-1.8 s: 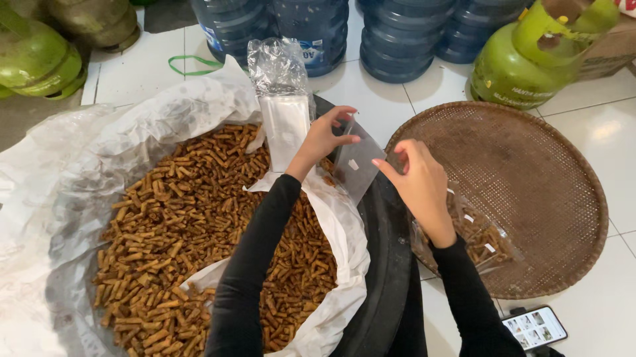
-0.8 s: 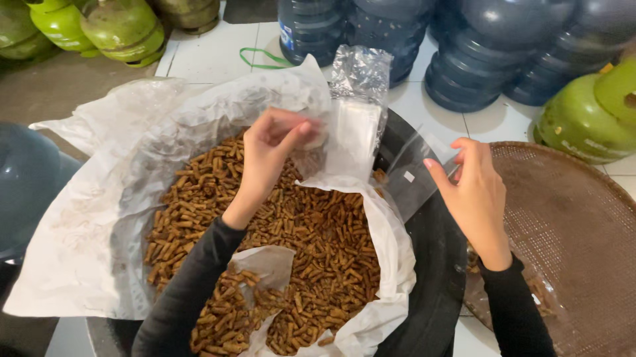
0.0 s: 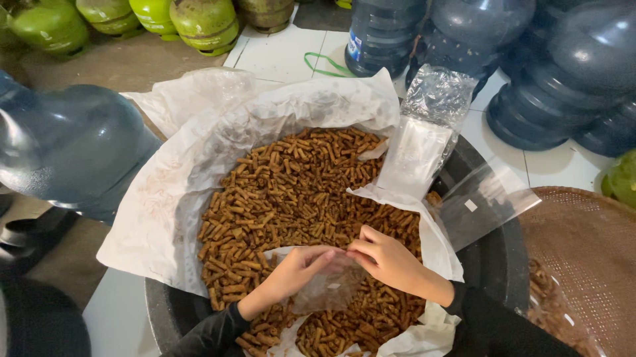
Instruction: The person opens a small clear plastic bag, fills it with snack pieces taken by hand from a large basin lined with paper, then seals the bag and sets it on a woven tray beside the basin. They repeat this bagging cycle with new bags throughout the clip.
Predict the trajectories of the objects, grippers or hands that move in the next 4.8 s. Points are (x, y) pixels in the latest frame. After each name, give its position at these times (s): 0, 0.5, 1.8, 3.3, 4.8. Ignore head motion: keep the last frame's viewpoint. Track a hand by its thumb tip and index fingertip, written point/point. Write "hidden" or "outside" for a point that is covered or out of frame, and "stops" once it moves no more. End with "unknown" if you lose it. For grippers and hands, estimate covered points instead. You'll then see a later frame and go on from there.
small clear plastic bag with white label: (330, 281) (331, 292) (343, 291) (329, 277) (314, 281)
left hand: (331, 255)/(343, 253) (331, 263)/(341, 261) (333, 258)/(348, 263) (328, 258)/(337, 260) (312, 251)/(320, 250)
right hand: (353, 259)/(352, 254) (346, 264)/(349, 257) (345, 262)/(353, 256) (343, 260)/(349, 255) (322, 266)/(321, 250)

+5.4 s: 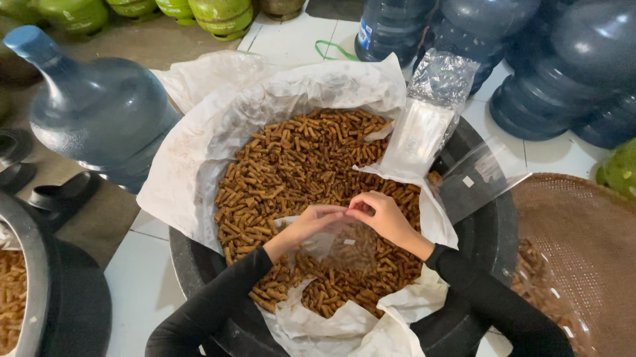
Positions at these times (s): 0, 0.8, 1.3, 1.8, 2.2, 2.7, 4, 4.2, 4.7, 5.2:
small clear plastic bag with white label: (348, 241) (342, 235) (341, 234) (341, 231) (348, 236) (344, 229) (344, 226) (335, 227) (343, 244) (343, 240)
left hand: (339, 213)/(350, 211) (342, 209)/(353, 206) (337, 206)/(350, 207) (337, 214)/(342, 211) (334, 208)/(348, 210) (334, 209)/(344, 206) (321, 194)/(333, 194) (330, 202)/(337, 202) (331, 205)/(346, 210) (333, 210)/(338, 213)
right hand: (350, 214)/(353, 207) (351, 216)/(354, 213) (355, 211)/(358, 208) (352, 220)/(358, 217) (355, 213)/(363, 213) (357, 208)/(363, 207) (358, 210)/(366, 219) (358, 205)/(369, 206) (359, 209)/(370, 212) (357, 214)/(368, 217)

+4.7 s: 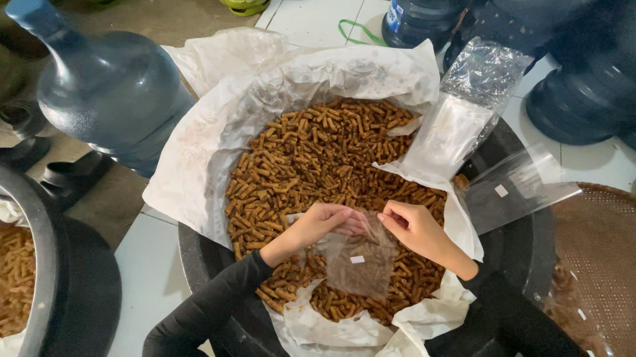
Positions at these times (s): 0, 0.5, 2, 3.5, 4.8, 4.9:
left hand: (349, 210)/(365, 217) (350, 215)/(355, 217) (359, 236)/(361, 232) (358, 229)/(367, 222) (350, 221)/(365, 220) (350, 219)/(361, 222)
right hand: (380, 217)/(392, 222) (376, 223)/(388, 227) (378, 234)/(373, 232) (378, 231)/(383, 226) (386, 219)/(392, 216) (385, 222)/(389, 218)

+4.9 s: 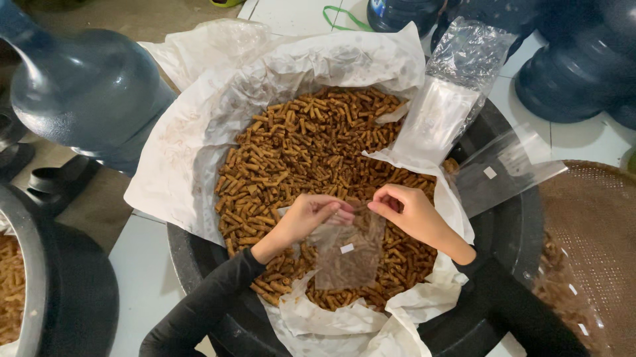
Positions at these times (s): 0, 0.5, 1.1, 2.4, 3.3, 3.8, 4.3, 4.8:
small clear plastic bag with white label: (349, 245) (349, 221) (358, 236) (365, 212) (326, 164) (345, 188) stops
left hand: (338, 206)/(350, 208) (343, 216)/(341, 211) (361, 239)/(366, 213) (352, 232)/(371, 197) (322, 187)/(307, 154) (334, 209)/(319, 164) stops
right hand: (372, 207)/(377, 203) (367, 213)/(378, 206) (368, 238)/(358, 228) (356, 233)/(355, 192) (409, 177)/(404, 187) (366, 290)/(347, 256) (377, 283)/(351, 257) (377, 281)/(362, 265)

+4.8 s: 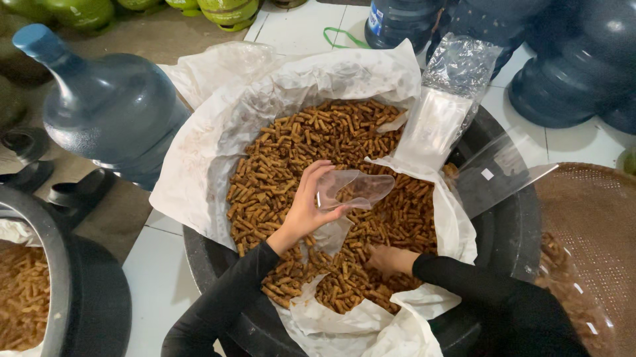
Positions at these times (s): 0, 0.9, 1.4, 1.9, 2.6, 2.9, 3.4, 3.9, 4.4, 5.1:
small clear plastic bag with white label: (354, 189) (353, 178) (354, 179) (352, 186) (352, 192) (353, 194) (354, 196) (346, 184) (339, 172) (291, 153)
handful of brown snack sticks: (376, 261) (410, 174) (398, 152) (381, 163) (371, 169) (368, 171) (370, 178) (348, 194) (342, 197) (313, 175)
left hand: (345, 209)/(331, 166) (349, 205)/(332, 167) (349, 206)/(336, 170) (349, 211)/(339, 174) (353, 218)/(342, 178) (355, 226)/(342, 173) (346, 221)/(345, 176) (353, 213)/(338, 171) (349, 213)/(341, 174) (325, 184)/(296, 155)
right hand: (385, 282)/(369, 267) (408, 177)/(400, 176) (385, 155)/(383, 152) (371, 187)/(371, 175) (367, 203)/(355, 189) (372, 205)/(354, 197) (385, 198)/(352, 212) (371, 204)/(368, 190) (358, 179)/(349, 171) (351, 242)/(345, 220)

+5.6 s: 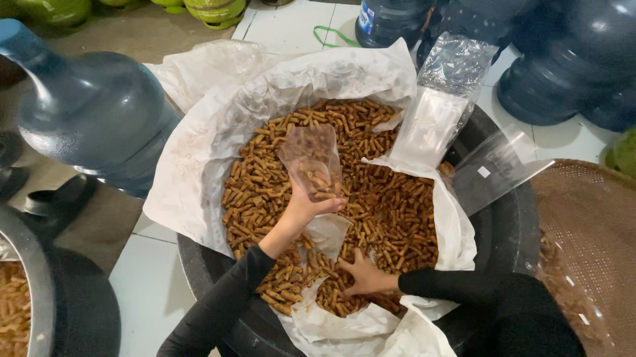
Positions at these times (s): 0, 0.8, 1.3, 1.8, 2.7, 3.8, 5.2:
small clear plastic bag with white label: (312, 164) (343, 204) (345, 179) (359, 193) (360, 196) (363, 184) (349, 171)
handful of brown snack sticks: (321, 185) (337, 199) (332, 192) (341, 203) (341, 209) (332, 193) (324, 193)
handful of brown snack sticks: hidden (345, 285) (366, 259) (399, 178) (383, 176) (356, 197) (352, 186)
left hand: (332, 200)/(299, 157) (345, 210)/(322, 157) (346, 210)/(323, 163) (351, 226)/(335, 175) (347, 228)/(339, 179) (333, 193)/(336, 179) (326, 197)/(331, 194)
right hand: (342, 300)/(334, 265) (346, 300)/(333, 284) (372, 274)/(360, 262) (412, 192)/(393, 172) (396, 183)/(378, 172) (397, 193)/(386, 191) (431, 156)/(418, 154)

